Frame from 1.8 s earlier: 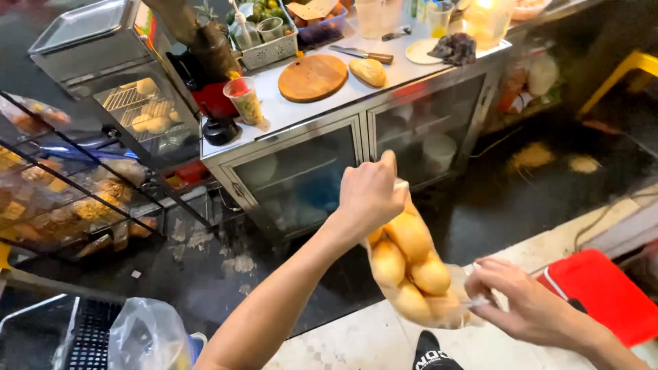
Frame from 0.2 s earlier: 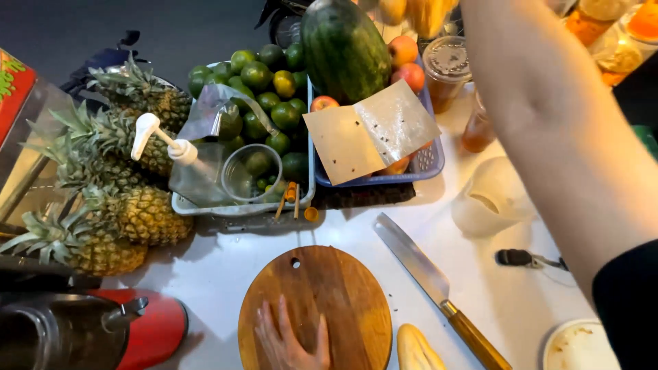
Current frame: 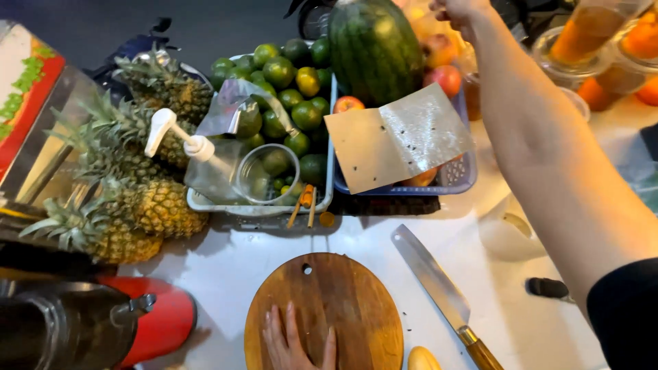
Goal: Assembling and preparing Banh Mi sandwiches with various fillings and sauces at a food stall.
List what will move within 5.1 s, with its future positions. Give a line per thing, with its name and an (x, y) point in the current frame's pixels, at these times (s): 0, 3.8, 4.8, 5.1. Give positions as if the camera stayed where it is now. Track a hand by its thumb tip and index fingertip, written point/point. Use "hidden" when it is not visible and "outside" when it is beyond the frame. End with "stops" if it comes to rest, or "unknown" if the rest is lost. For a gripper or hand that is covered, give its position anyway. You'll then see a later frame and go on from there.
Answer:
split sandwich baguette: (423, 361) hidden outside outside
right hand: outside/(434, 5) outside outside outside

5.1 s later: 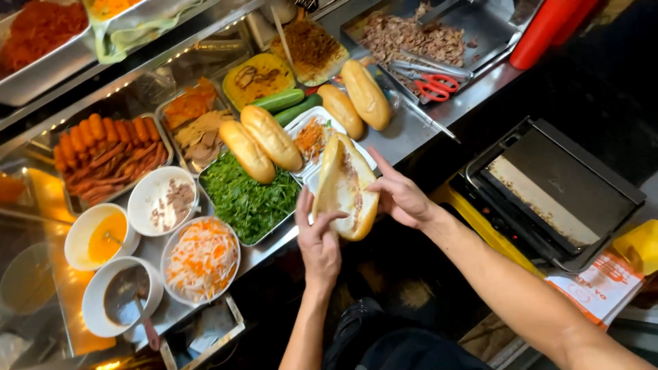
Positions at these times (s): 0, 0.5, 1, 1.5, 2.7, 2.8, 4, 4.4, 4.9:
split sandwich baguette: (344, 187) (305, 156) (226, 261) (206, 258) (240, 214) (239, 215) (236, 211) (234, 205) (218, 212)
metal tongs: (432, 66) (416, 69) (391, 47) (254, 199) (279, 140) (277, 141) (271, 141) (268, 144) (262, 148)
left hand: (330, 223)/(340, 207) (330, 183)/(290, 162) (268, 268)/(214, 279) (249, 263)/(186, 274) (271, 224)/(215, 229) (271, 224)/(215, 229) (268, 222)/(208, 228) (267, 214)/(209, 220) (263, 218)/(191, 227)
right hand: (371, 188)/(371, 149) (430, 85)/(435, 77) (412, 59)/(408, 64) (289, 196)/(272, 189) (300, 149)/(290, 140) (299, 149)/(289, 140) (295, 148)/(286, 138) (296, 148)/(285, 137) (290, 154)/(276, 142)

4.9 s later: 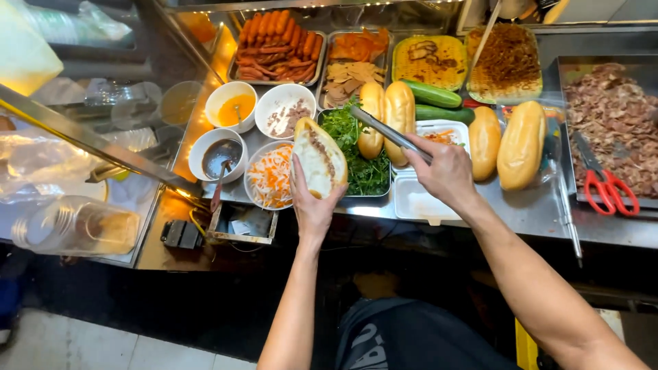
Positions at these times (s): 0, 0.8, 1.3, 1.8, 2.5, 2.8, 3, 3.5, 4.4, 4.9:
split sandwich baguette: (320, 157) (317, 158) (528, 160) (622, 176) (577, 196) (589, 187) (631, 206) (612, 159) (314, 189) (277, 186)
metal tongs: (391, 134) (399, 154) (632, 165) (623, 166) (623, 166) (623, 166) (623, 166) (623, 166) (502, 136) (362, 162)
left hand: (347, 188)/(294, 153) (345, 192)/(290, 157) (529, 215)/(491, 146) (617, 231)/(586, 160) (575, 252)/(547, 174) (592, 246)/(558, 168) (624, 266)/(597, 180) (616, 223)/(566, 147) (341, 219)/(285, 197) (301, 220)/(249, 188)
right hand: (410, 156)/(407, 137) (415, 177)/(416, 155) (648, 183)/outside outside outside outside outside outside (519, 164)/(530, 143) (371, 182)/(376, 161)

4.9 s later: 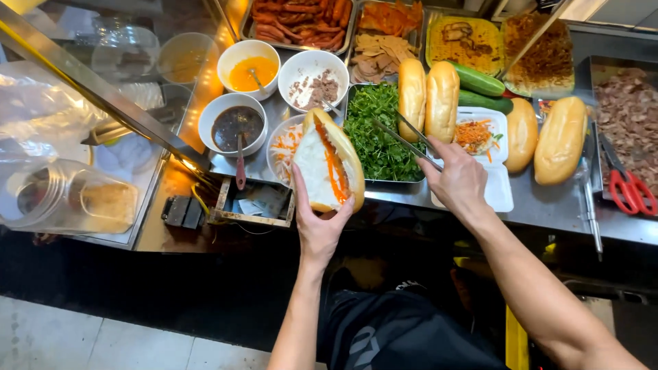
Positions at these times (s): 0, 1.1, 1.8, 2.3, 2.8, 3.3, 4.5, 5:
split sandwich baguette: (328, 161) (385, 120) (404, 145) (394, 142) (366, 161) (443, 164) (373, 140) (404, 137)
metal tongs: (409, 142) (443, 167) (435, 160) (593, 175) (519, 149) (526, 137) (454, 36) (524, 131)
white foam takeaway box: (478, 156) (478, 156) (478, 156) (478, 156) (478, 156) (478, 156) (478, 156) (468, 165)
left hand: (354, 201)/(293, 162) (413, 159)/(355, 116) (426, 186)/(369, 137) (405, 190)/(358, 141) (393, 198)/(328, 172) (463, 206)/(399, 169) (389, 183)/(336, 145) (418, 183)/(366, 131)
right hand: (421, 164)/(427, 142) (460, 193)/(461, 171) (450, 191)/(457, 165) (597, 205)/(617, 191) (542, 167)/(551, 152) (526, 172)/(532, 170) (461, 75)/(476, 74) (497, 159)/(502, 169)

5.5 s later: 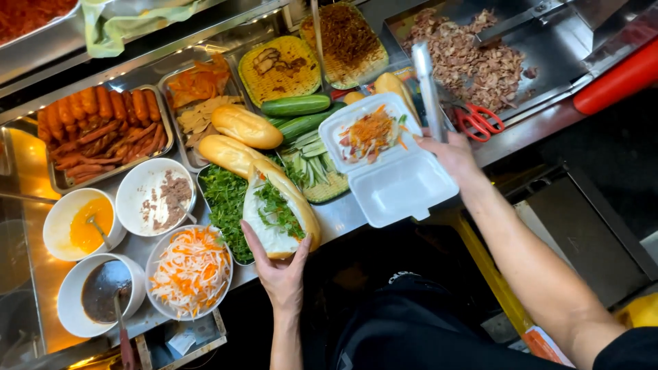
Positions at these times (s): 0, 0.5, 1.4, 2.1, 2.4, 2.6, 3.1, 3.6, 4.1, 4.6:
split sandwich baguette: (280, 209) (281, 202) (276, 206) (289, 163) (333, 173) (319, 171) (316, 176) stops
metal tongs: (429, 90) (520, 63) (392, 113) (337, 165) (397, 107) (393, 136) (411, 130) (449, 93) (327, 173) (344, 161)
white foam takeaway box: (387, 159) (476, 104) (471, 94) (471, 94) (471, 94) (471, 94) (477, 90) (472, 93) (353, 129) (438, 149)
left hand: (308, 243)/(245, 222) (324, 225)/(255, 213) (315, 233)/(250, 223) (340, 183)/(262, 183) (371, 198)/(309, 180) (363, 187)/(307, 171) (433, 132)/(430, 142) (469, 123)/(454, 114) (364, 184)/(357, 184) (380, 174)/(373, 179)
right hand: (421, 143)/(423, 134) (506, 103)/(510, 98) (422, 124)/(416, 106) (369, 174)/(355, 152) (420, 131)/(415, 110) (418, 155)/(414, 129) (526, 100)/(517, 105) (503, 84)/(501, 82) (381, 102)/(379, 99) (472, 129)/(468, 122)

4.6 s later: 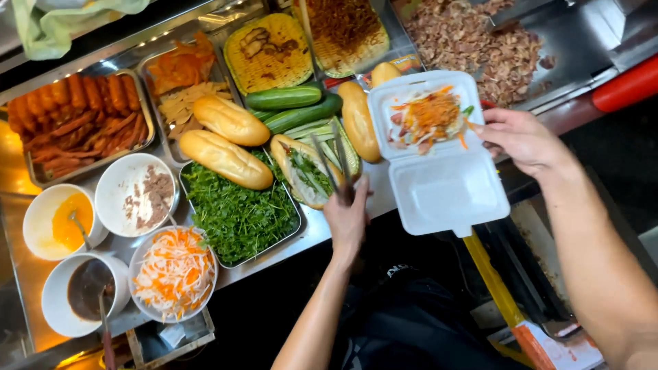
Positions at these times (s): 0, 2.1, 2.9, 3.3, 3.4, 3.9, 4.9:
metal tongs: (333, 164) hidden (465, 109) (506, 102) (510, 101) (504, 96) (496, 99)
white foam takeaway box: (437, 152) (392, 106) stops
red-handled scissors: hidden (406, 150) (513, 130) (551, 122) (550, 120) (543, 115) (545, 114)
small sausage: hidden hidden (463, 55) (514, 46) (520, 43) (515, 39) (508, 55)
left hand: (371, 181)/(364, 184) (50, 122)/(42, 129) (465, 122)/(477, 136) (503, 109)/(514, 130) (506, 106)/(517, 129) (499, 102)/(511, 123) (495, 116)/(500, 138)
right hand: (476, 131)/(473, 121) (397, 173)/(417, 141) (503, 119)/(491, 134) (540, 115)/(528, 130) (540, 115)/(528, 131) (533, 114)/(521, 127) (534, 104)/(518, 123)

